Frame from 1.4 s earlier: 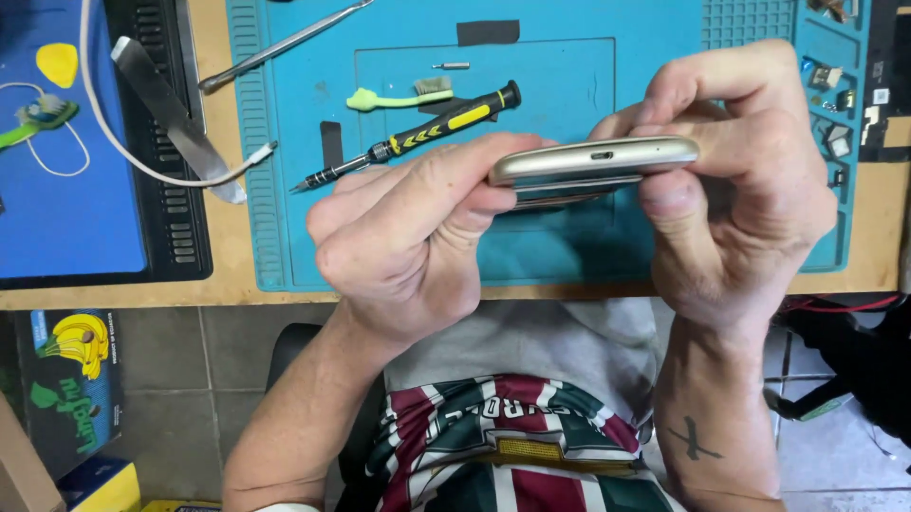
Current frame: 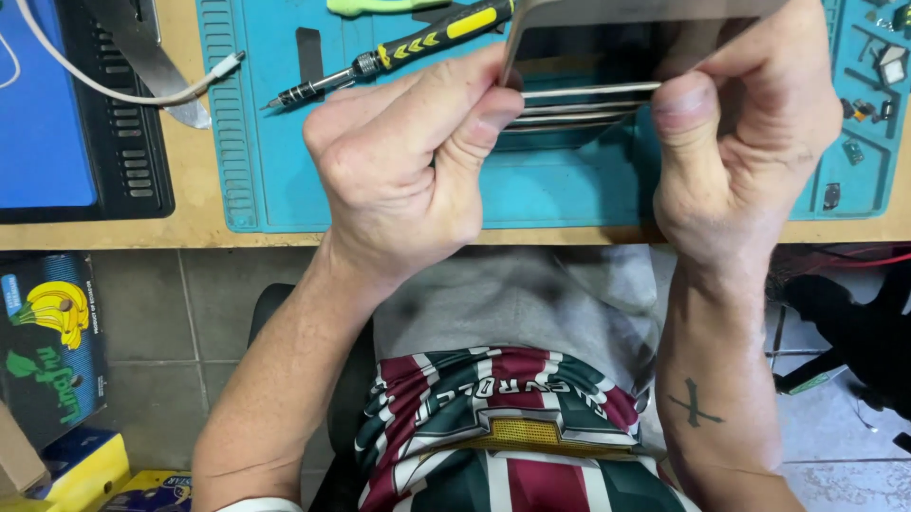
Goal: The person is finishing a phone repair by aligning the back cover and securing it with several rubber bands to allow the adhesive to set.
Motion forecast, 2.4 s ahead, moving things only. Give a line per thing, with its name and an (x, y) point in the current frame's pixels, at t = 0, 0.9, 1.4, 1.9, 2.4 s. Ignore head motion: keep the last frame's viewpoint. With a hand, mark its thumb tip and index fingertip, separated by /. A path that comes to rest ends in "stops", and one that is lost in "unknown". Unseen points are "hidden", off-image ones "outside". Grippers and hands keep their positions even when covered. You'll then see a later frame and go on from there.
gold smartphone wrapped in rubber bands: (598, 60) (569, 85) (621, 149) (682, 123) (584, 98)
left hand: (503, 97)/(504, 47) (499, 72)/(514, 70) (629, 171)/(612, 133) (708, 219)/(685, 38) (612, 146)/(564, 113)
right hand: (685, 75)/(698, 94) (663, 53)/(664, 60) outside outside outside

